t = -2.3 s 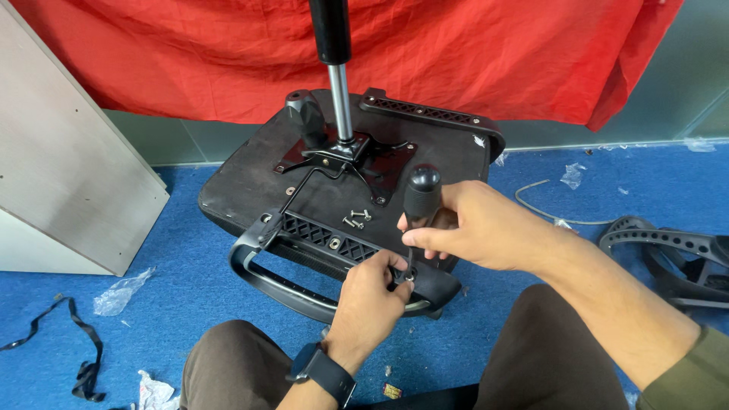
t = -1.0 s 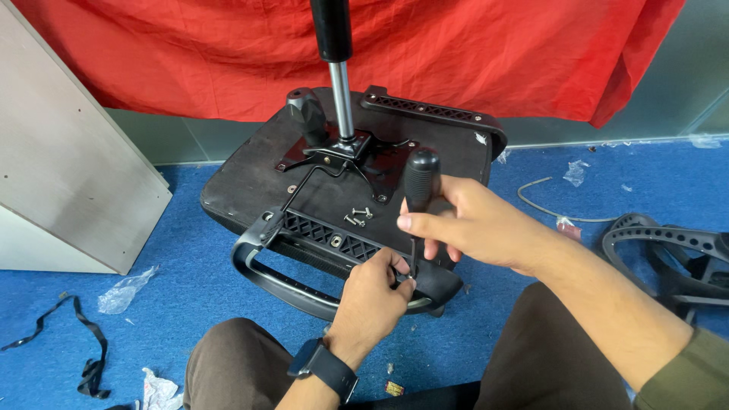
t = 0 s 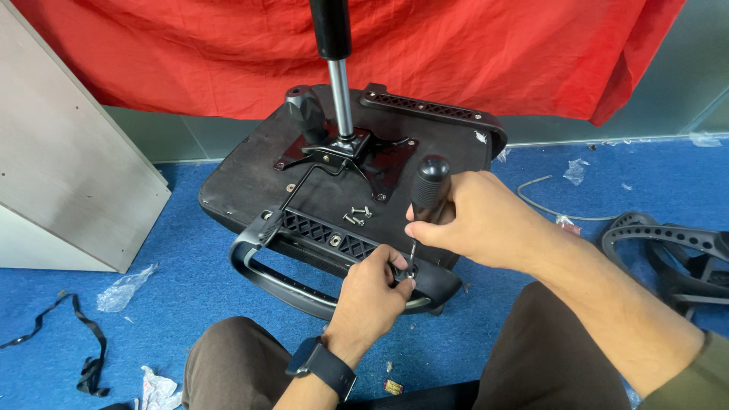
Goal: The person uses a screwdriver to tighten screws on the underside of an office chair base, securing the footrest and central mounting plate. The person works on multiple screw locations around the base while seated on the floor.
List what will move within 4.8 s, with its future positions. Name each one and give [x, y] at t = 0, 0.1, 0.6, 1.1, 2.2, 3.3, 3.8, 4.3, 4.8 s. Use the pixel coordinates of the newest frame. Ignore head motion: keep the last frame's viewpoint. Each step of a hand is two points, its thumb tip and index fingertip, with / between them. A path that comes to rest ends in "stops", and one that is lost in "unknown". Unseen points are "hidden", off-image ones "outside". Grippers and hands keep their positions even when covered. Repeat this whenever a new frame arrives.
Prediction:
black-handled screwdriver: [427, 199] [428, 202] [418, 196] [442, 189] [381, 217] [373, 243] [386, 237] [408, 204] [386, 183]
left hand: [412, 286]/[402, 270] [412, 286]/[400, 270] [412, 285]/[400, 270] [413, 284]/[401, 270] [369, 204]/[387, 206] [246, 207]/[238, 220] [266, 228]/[268, 245] [293, 244]/[290, 273] [312, 241]/[311, 268]
right hand: [415, 233]/[422, 226] [403, 236]/[441, 229] [411, 235]/[406, 224] [414, 214]/[436, 221] [373, 249]/[380, 231] [377, 261]/[371, 244] [391, 255]/[390, 231] [403, 220]/[407, 212] [372, 211]/[376, 207]

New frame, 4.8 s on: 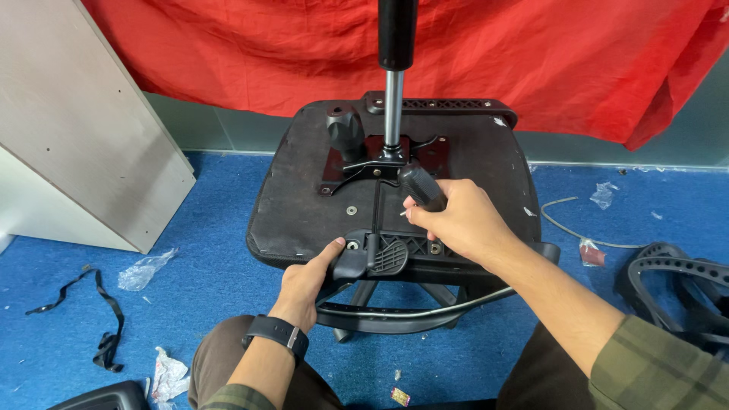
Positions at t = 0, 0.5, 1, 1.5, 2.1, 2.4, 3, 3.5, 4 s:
black-handled screwdriver: [425, 190] [402, 185] [346, 219] [346, 221] [334, 148] [336, 117] [349, 161] [337, 166] [324, 172]
small silver screw: [404, 213] [377, 208] [354, 235] stops
left hand: [340, 242]/[334, 268] [342, 238]/[340, 260] [348, 237]/[344, 263] [351, 236]/[341, 261] [349, 248]/[307, 240] [354, 239]/[346, 242] [351, 242]/[349, 236] [347, 243]/[339, 232] [365, 250]/[345, 232]
right hand: [409, 216]/[412, 212] [385, 218]/[385, 210] [361, 236]/[363, 230] [363, 242]/[362, 226] [335, 174]/[343, 159] [330, 148]/[307, 58] [332, 182]/[324, 130] [342, 176]/[310, 139] [314, 186]/[320, 163]

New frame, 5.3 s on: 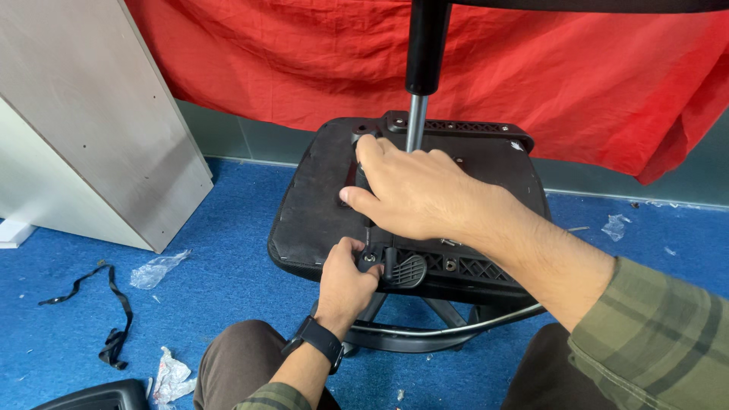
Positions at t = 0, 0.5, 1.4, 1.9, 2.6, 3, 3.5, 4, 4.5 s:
black-handled screwdriver: [366, 211] [366, 217] [374, 209] [374, 206] [366, 199] [366, 200] [371, 192] [371, 193] [361, 190]
left hand: [381, 267]/[361, 251] [379, 267]/[360, 249] [383, 269]/[362, 253] [381, 267]/[362, 253] [381, 267]/[363, 253] [383, 267]/[364, 251] [336, 258]/[316, 260] [354, 254]/[343, 277] [359, 257]/[350, 273]
right hand: [357, 194]/[379, 158] [350, 188]/[368, 164] [357, 191]/[385, 181] [359, 201]/[385, 190] [355, 208]/[370, 190] [354, 203]/[371, 187] [373, 200]/[366, 174] [380, 203]/[360, 180] [349, 196]/[336, 176]

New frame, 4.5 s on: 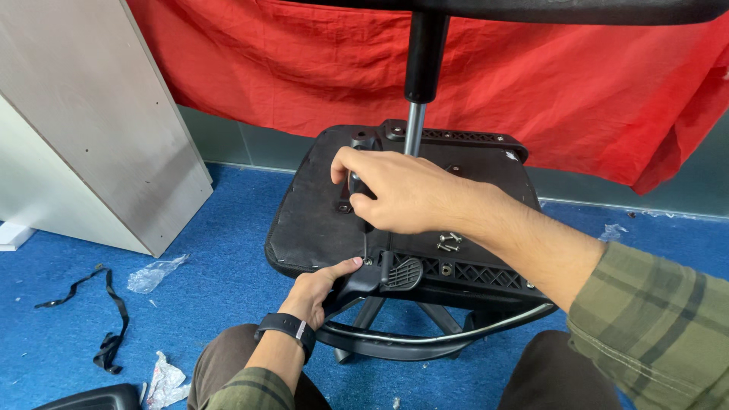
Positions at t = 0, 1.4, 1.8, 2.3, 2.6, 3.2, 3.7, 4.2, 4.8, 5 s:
black-handled screwdriver: [360, 194] [370, 200] [366, 200] [372, 201] [372, 202] [367, 204] [367, 204] [373, 209] [369, 197] [362, 203]
right hand: [348, 199]/[335, 180] [358, 208]/[377, 186] [353, 207]/[366, 193] [362, 206]/[375, 192] [373, 205]/[358, 187] [356, 210]/[364, 191] [354, 204]/[370, 184] [359, 202]/[385, 187] [363, 204]/[362, 182] [353, 217]/[365, 200]

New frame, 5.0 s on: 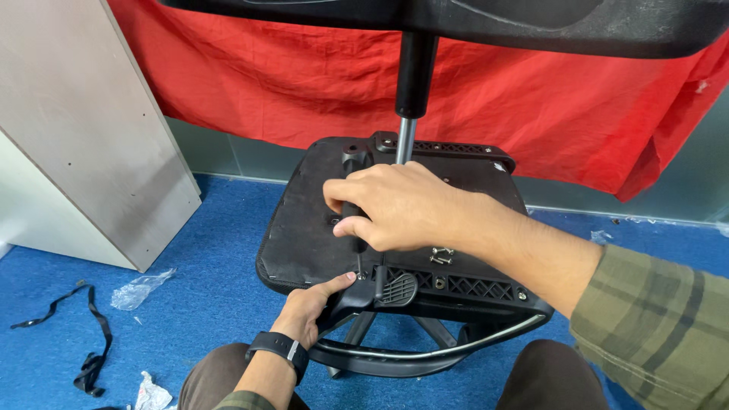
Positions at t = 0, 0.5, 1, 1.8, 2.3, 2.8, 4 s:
right hand: [345, 234]/[357, 216] [351, 220]/[371, 204] [344, 220]/[369, 206] [351, 219]/[375, 206] [355, 215]/[368, 197] [345, 210]/[357, 199] [355, 211]/[348, 195]

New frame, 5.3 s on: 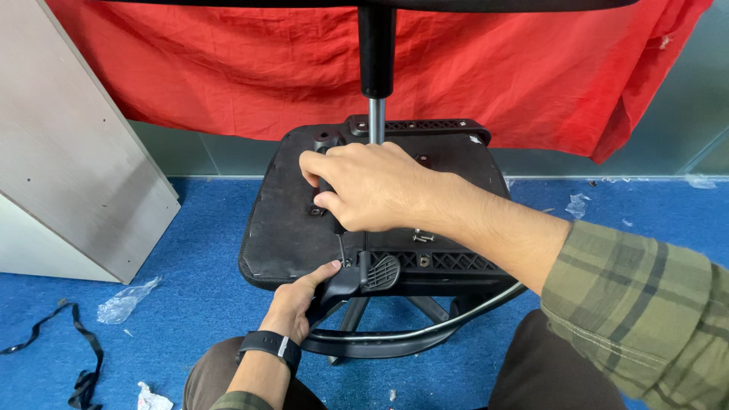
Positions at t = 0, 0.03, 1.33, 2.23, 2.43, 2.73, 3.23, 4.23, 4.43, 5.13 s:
black-handled screwdriver: [331, 205] [332, 205] [342, 217] [338, 211] [351, 211] [338, 208] [336, 201] [331, 200] [332, 204] [334, 209]
right hand: [324, 201]/[324, 185] [318, 203]/[325, 186] [315, 200]/[342, 192] [335, 204]/[346, 190] [331, 195]/[358, 176] [342, 205]/[333, 189] [330, 201]/[335, 176] [328, 210]/[333, 191] [316, 208]/[331, 180] [310, 202]/[343, 183]

